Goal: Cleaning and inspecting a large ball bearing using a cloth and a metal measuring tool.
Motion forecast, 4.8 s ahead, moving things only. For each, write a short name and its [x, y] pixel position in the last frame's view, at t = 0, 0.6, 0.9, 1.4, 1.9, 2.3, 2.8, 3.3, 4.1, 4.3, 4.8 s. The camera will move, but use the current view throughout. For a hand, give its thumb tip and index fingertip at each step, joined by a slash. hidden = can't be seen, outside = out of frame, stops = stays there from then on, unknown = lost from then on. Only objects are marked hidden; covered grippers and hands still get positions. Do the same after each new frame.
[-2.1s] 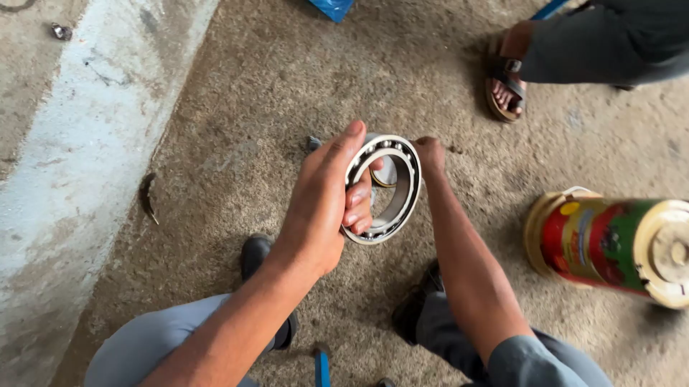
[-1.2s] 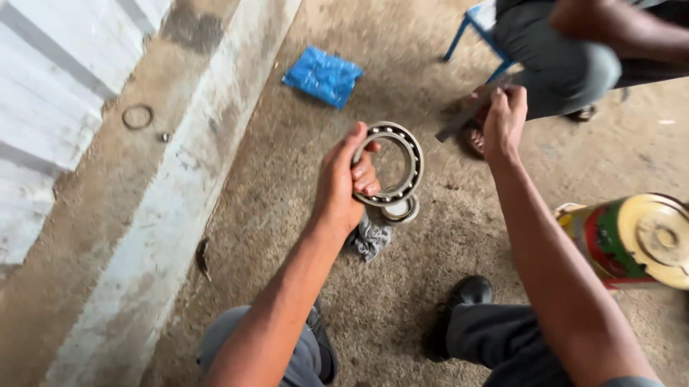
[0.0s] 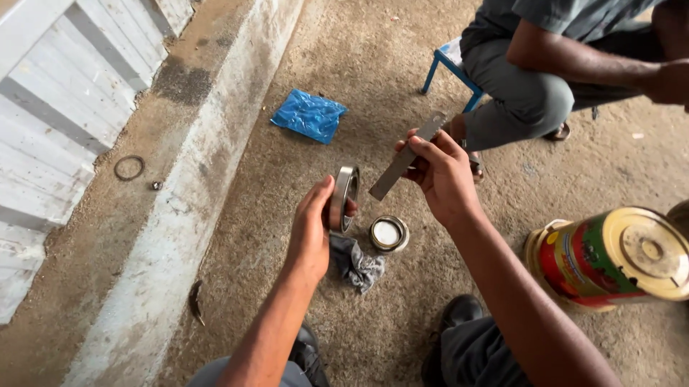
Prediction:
large steel ball bearing: [344, 199] [345, 211] [355, 214] [357, 210] [366, 205] [363, 200] [363, 198] [354, 176] [343, 190] stops
flat metal blade strip: [408, 156] [361, 197] [373, 171] [372, 187] [407, 148] [384, 158] [420, 179] [411, 186] [413, 148] [402, 141] [394, 156]
left hand: [327, 180]/[344, 187] [329, 189]/[351, 200] [328, 187]/[355, 200] [329, 177]/[360, 187] [336, 174]/[364, 191] [340, 176]/[369, 190] [335, 164]/[358, 182] [305, 170]/[350, 165] [290, 172]/[337, 161] [290, 172]/[337, 159] [282, 171]/[337, 158]
right hand: [420, 139]/[412, 134] [353, 231]/[357, 169] [359, 178]/[362, 169] [360, 205]/[360, 162] [392, 162]/[398, 166] [366, 176]/[368, 157] [390, 157]/[374, 167] [386, 158]/[376, 158] [454, 115]/[422, 125] [424, 133]/[412, 130] [405, 160]/[398, 147]

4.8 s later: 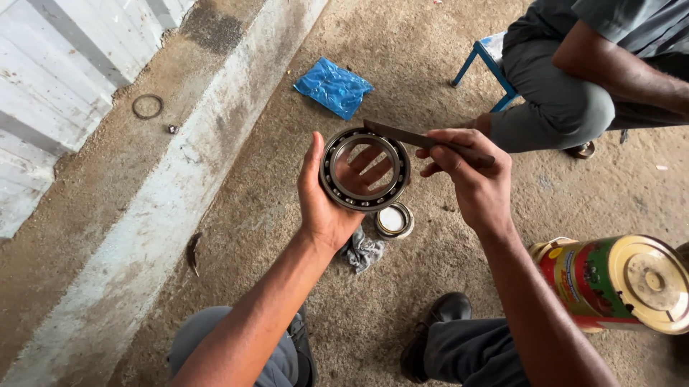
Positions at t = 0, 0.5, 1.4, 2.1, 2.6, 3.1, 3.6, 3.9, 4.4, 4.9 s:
large steel ball bearing: [365, 169] [378, 185] [382, 179] [392, 188] [393, 191] [396, 196] [392, 204] [391, 213] [373, 166] [357, 156]
flat metal blade strip: [428, 143] [429, 147] [442, 141] [442, 141] [437, 144] [432, 141] [407, 155] [394, 164] [424, 149] [419, 147]
left hand: [310, 138]/[368, 135] [327, 138]/[392, 148] [338, 144]/[387, 147] [357, 155]/[393, 149] [360, 159]/[393, 151] [353, 154]/[396, 160] [362, 158]/[401, 176] [366, 159]/[398, 174] [337, 142]/[372, 130] [319, 146]/[346, 115]
right hand: [439, 149]/[434, 134] [448, 149]/[443, 138] [461, 129]/[457, 130] [455, 129]/[451, 126] [432, 139]/[435, 133] [423, 142]/[427, 134] [399, 158]/[394, 153] [387, 175]/[382, 172] [433, 141]/[427, 134] [413, 149]/[419, 138]

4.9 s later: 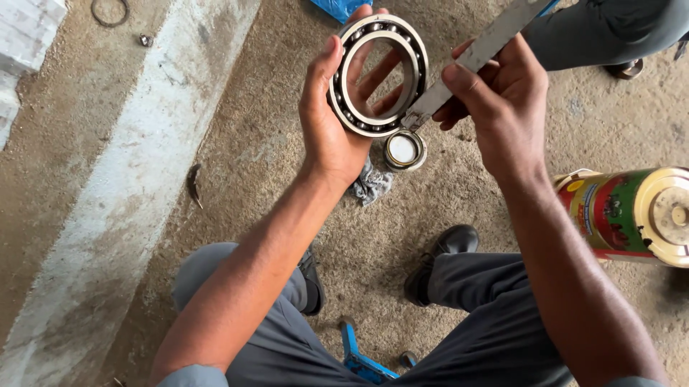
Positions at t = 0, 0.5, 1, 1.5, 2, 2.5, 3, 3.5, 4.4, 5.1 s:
large steel ball bearing: [378, 75] [378, 80] [374, 89] [357, 85] [360, 74] [363, 38] [377, 88] [373, 99] [366, 121] [364, 119]
flat metal blade strip: [472, 60] [457, 68] [438, 97] [400, 151] [407, 153] [407, 153] [407, 153] [407, 153] hidden hidden
grey cloth rag: [371, 184] [371, 184] [371, 184] [371, 184] [359, 189] [361, 160] [502, 180] [410, 74] [396, 114] [385, 131]
left hand: [330, 58]/[364, 16] [341, 63]/[362, 18] [326, 69]/[354, 43] [318, 59]/[343, 48] [319, 50]/[341, 31] [316, 8]/outside [355, 30]/[354, 46] [349, 52]/[346, 73] [336, 69]/[355, 96] [334, 66]/[347, 95]
right hand: [451, 67]/[460, 51] [449, 73]/[448, 61] [435, 101]/[426, 101] [403, 155]/[406, 152] [356, 181]/[354, 177] [385, 118]/[378, 109] [475, 51]/[472, 19] [413, 62]/[415, 48] [368, 99]/[365, 87] [373, 90]/[374, 80]

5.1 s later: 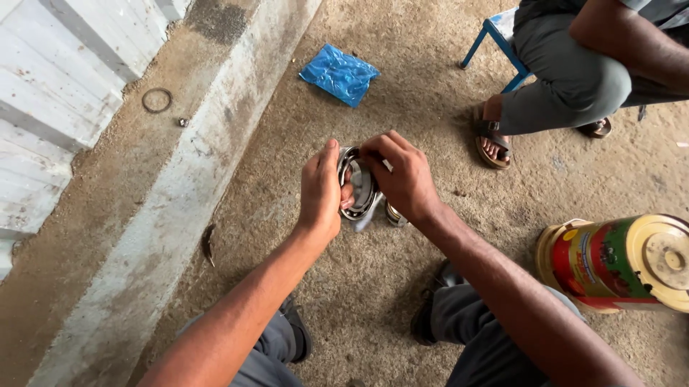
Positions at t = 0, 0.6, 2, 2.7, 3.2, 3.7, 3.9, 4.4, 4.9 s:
large steel ball bearing: [357, 185] [361, 189] [356, 170] [355, 154] [330, 162] [115, 291] [3, 373] outside outside
grey cloth rag: [365, 199] [351, 199] [390, 188] [382, 224] outside outside outside outside outside
left hand: [329, 143]/[342, 165] [334, 148]/[343, 165] [334, 131]/[345, 147] [331, 121]/[350, 128] [294, 135]/[323, 124] outside/[50, 315] outside outside outside
right hand: [364, 161]/[364, 152] [359, 164]/[359, 156] [368, 147]/[371, 138] [379, 139]/[388, 138] [343, 186]/[342, 191] [284, 226]/[280, 226] [194, 237]/[199, 245] [85, 250]/[67, 265] outside

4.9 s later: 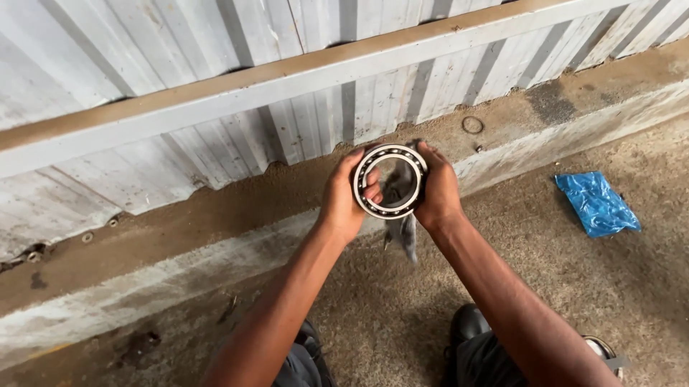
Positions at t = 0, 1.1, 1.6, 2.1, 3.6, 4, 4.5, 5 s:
large steel ball bearing: [389, 182] [388, 199] [382, 218] [364, 203] [534, 242] [569, 270] [564, 260] [544, 270]
grey cloth rag: [401, 215] [397, 248] [380, 242] [395, 191] [527, 311] [548, 301] [568, 305] [538, 302]
left hand: [357, 155]/[380, 148] [368, 157]/[382, 166] [362, 182]/[370, 197] [345, 170]/[351, 184] [539, 203]/[529, 223] [580, 235]/[571, 251] [569, 228]/[565, 248] [547, 235]/[547, 250]
right hand: [424, 148]/[408, 146] [427, 169]/[415, 169] [415, 179]/[405, 180] [388, 184]/[391, 183] [560, 229]/[565, 224] [599, 260]/[601, 261] [585, 249]/[591, 248] [570, 256]/[578, 254]

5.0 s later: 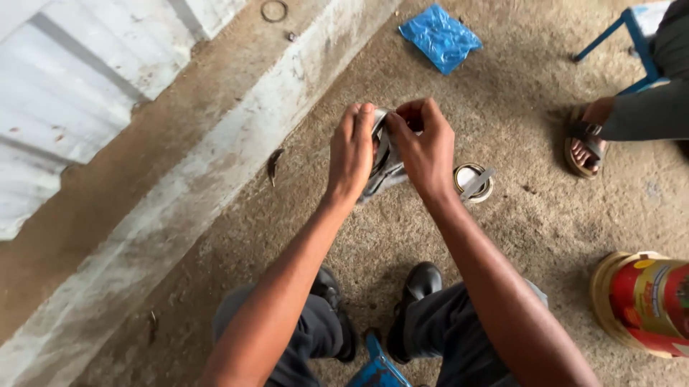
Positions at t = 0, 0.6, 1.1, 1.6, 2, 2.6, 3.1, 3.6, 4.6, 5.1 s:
large steel ball bearing: [380, 143] [342, 138] [340, 138] [344, 139] [344, 137] [337, 127] [338, 118] [365, 144] [346, 134] [346, 135]
grey cloth rag: [383, 177] [345, 183] [352, 181] [357, 178] [351, 188] [357, 169] [370, 173] [384, 111] [368, 186] [363, 171]
left hand: [364, 107]/[379, 122] [331, 98]/[351, 107] [334, 98]/[352, 115] [330, 103]/[348, 117] [329, 101]/[348, 114] [316, 93]/[340, 103] [286, 93]/[310, 128] [335, 117]/[349, 130] [315, 108]/[335, 122] [321, 111]/[340, 134]
right hand: [393, 119]/[399, 113] [351, 117]/[361, 119] [347, 122]/[353, 123] [348, 122]/[355, 121] [351, 119]/[357, 119] [369, 113]/[370, 113] [390, 104]/[380, 110] [406, 98]/[401, 101] [362, 122]/[360, 122] [348, 126]/[357, 123]

